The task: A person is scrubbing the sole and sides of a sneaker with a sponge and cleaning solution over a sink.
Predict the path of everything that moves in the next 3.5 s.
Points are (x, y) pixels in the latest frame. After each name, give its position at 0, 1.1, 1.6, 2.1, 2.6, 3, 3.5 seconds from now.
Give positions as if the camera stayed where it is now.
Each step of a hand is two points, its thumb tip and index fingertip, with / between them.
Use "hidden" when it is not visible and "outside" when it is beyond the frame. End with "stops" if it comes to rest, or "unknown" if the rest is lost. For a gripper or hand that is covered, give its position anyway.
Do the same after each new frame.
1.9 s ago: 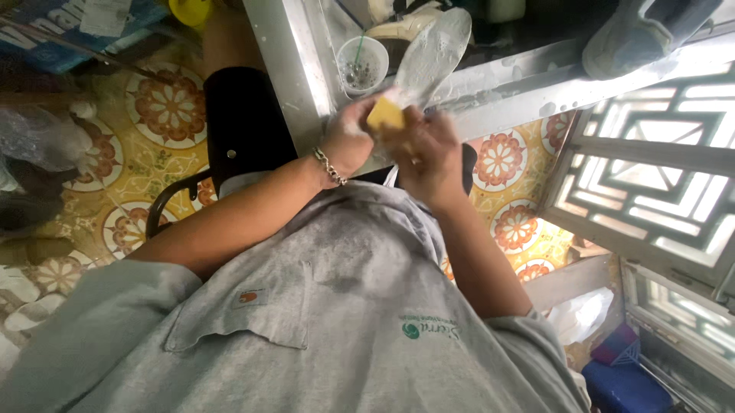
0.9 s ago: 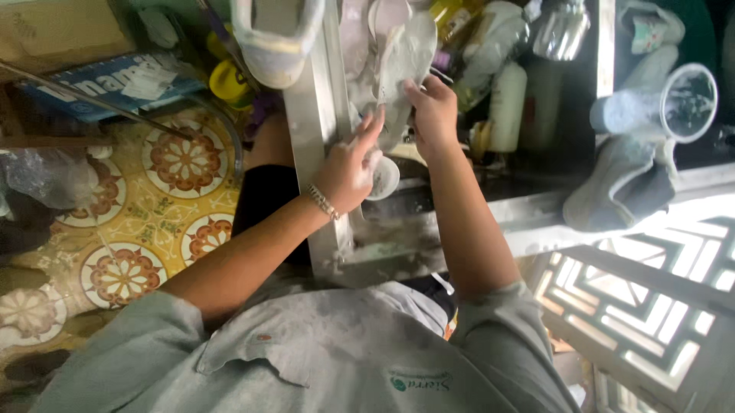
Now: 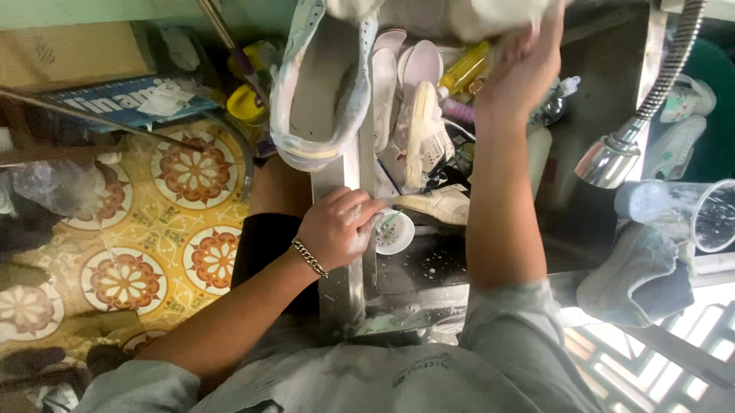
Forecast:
translucent plastic pitcher: (488, 14) (418, 131) (417, 157) (505, 34) hidden hidden hidden
cream and black Puma sneaker with pale sole: (425, 135) (425, 135) (425, 135) (425, 135) (425, 135) (425, 135) (468, 141)
left hand: (377, 215)/(380, 210) (370, 213)/(381, 208) (368, 212)/(381, 208) (360, 210)/(386, 200) (373, 205)/(378, 202) (368, 212)/(376, 203) (364, 201)/(376, 192)
right hand: (548, 20)/(509, 23) (439, 137)/(431, 166) (442, 166)/(436, 199) (548, 57)/(533, 29) (514, 3)/(525, 19) (419, 168)/(441, 170) (457, 178)/(458, 187)

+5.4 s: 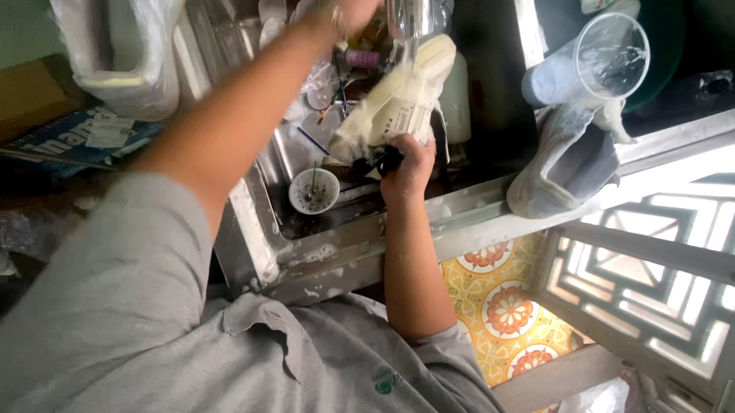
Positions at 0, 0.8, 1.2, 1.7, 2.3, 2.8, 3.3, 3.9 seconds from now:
cream and black Puma sneaker with pale sole: (396, 106) (373, 89) (357, 76) (351, 75) (337, 86) (341, 84) (330, 68) (349, 67)
right hand: (390, 143)/(404, 116) (440, 103)/(426, 91) (437, 97)/(410, 95) (443, 95)/(424, 90) (395, 98)/(414, 84) (404, 92)/(425, 81) (456, 100)/(430, 75) (443, 93)/(427, 69)

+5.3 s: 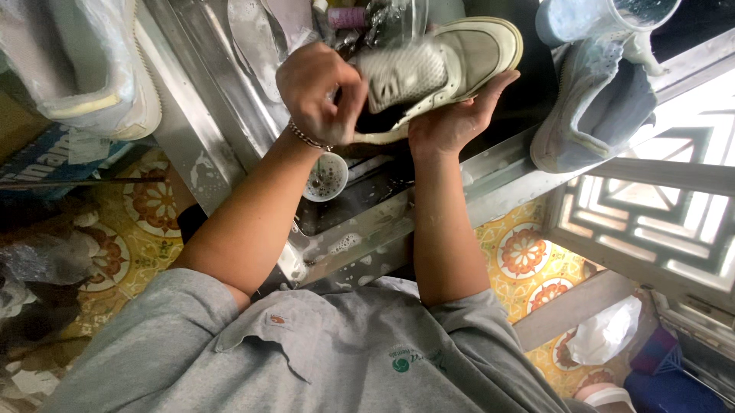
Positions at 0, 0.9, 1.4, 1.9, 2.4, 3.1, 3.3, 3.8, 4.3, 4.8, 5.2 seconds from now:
cream and black Puma sneaker with pale sole: (427, 78) (394, 106) (398, 105) (428, 86) (413, 58) (489, 63) (487, 58) (482, 58) (411, 112) (393, 160) (384, 186)
left hand: (355, 82)/(354, 99) (409, 63)/(404, 38) (397, 64)/(396, 9) (398, 63)/(404, 105) (393, 67)/(392, 66) unknown
right hand: (514, 75)/(462, 27) (459, 48)/(405, 40) (466, 48)/(410, 30) (491, 49)/(444, 18) (435, 43)/(421, 29) (444, 63)/(530, 74) (445, 55)/(533, 60) (452, 64)/(508, 63) (427, 117)/(447, 88) (337, 239)/(465, 177) (348, 262)/(426, 211)

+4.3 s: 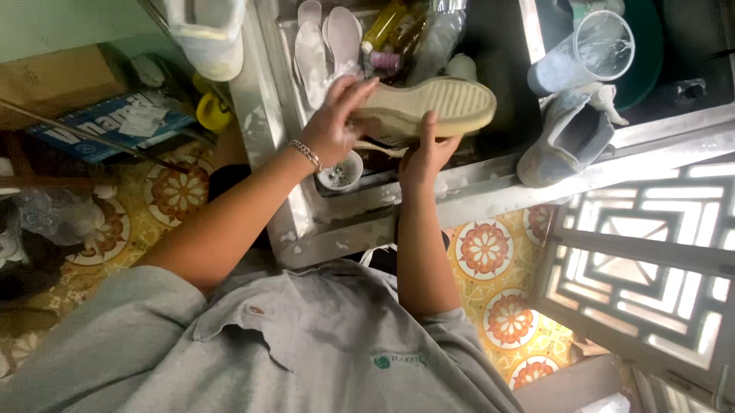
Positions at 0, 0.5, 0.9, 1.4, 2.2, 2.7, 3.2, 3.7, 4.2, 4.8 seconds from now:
cream and black Puma sneaker with pale sole: (423, 111) (404, 127) (392, 155) (314, 180) (283, 179) (283, 181) (282, 178) (276, 178) (279, 176) (281, 184)
cream and black Puma sneaker with dirty brown sole: (381, 148) (381, 148) (381, 148) (381, 148) (381, 148) (381, 148) (381, 148) (381, 148) (393, 144) (412, 111)
left hand: (369, 126)/(376, 81) (357, 140)/(388, 159) (350, 174)/(369, 191) (293, 197)/(272, 161) (279, 217)/(289, 194) (281, 217)/(286, 205) (286, 212)/(281, 205) (267, 199)/(270, 198) (301, 261)/(278, 241) (287, 257)/(274, 246)
right hand: (434, 113)/(452, 104) (348, 178)/(457, 137) (351, 206)/(423, 166) (341, 220)/(351, 183) (305, 215)/(316, 172) (304, 214)/(315, 173) (311, 215)/(318, 181) (347, 199)/(349, 182) (407, 137)/(414, 117) (416, 124)/(423, 114)

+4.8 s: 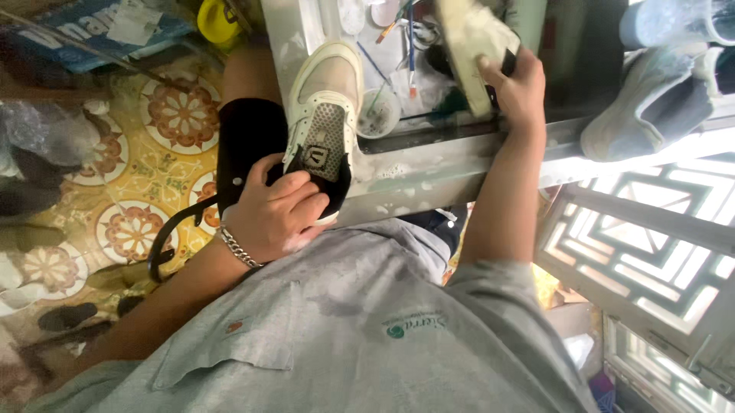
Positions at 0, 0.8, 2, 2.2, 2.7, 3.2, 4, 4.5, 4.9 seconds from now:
yellow scrub brush: (478, 60) (478, 60) (478, 60) (478, 60) (478, 60) (478, 60) (462, 54) (474, 64) (486, 74)
cream and black Puma sneaker with pale sole: (323, 132) (315, 121) (313, 123) (314, 122) (389, 23) (384, 17) (375, 6) stops
cream and black Puma sneaker with dirty brown sole: (477, 48) (431, 78) (534, 107) (536, 110) (514, 64) (387, 23) (356, 11) (379, 17) (388, 35)
left hand: (326, 214)/(315, 204) (334, 213)/(317, 201) (337, 209)/(317, 203) (339, 208)/(320, 203) (403, 54)/(410, 3) (384, 65)/(373, 29) (350, 93)/(330, 38) (359, 92)/(340, 52) (367, 101)/(313, 70)
right hand: (480, 66)/(487, 52) (447, 107)/(451, 79) (459, 74)/(465, 80) (459, 73)/(460, 77) (482, 80)/(471, 60) (451, 94)/(418, 98) (457, 81)/(483, 37) (399, 85)/(393, 82) (362, 90)/(354, 78)

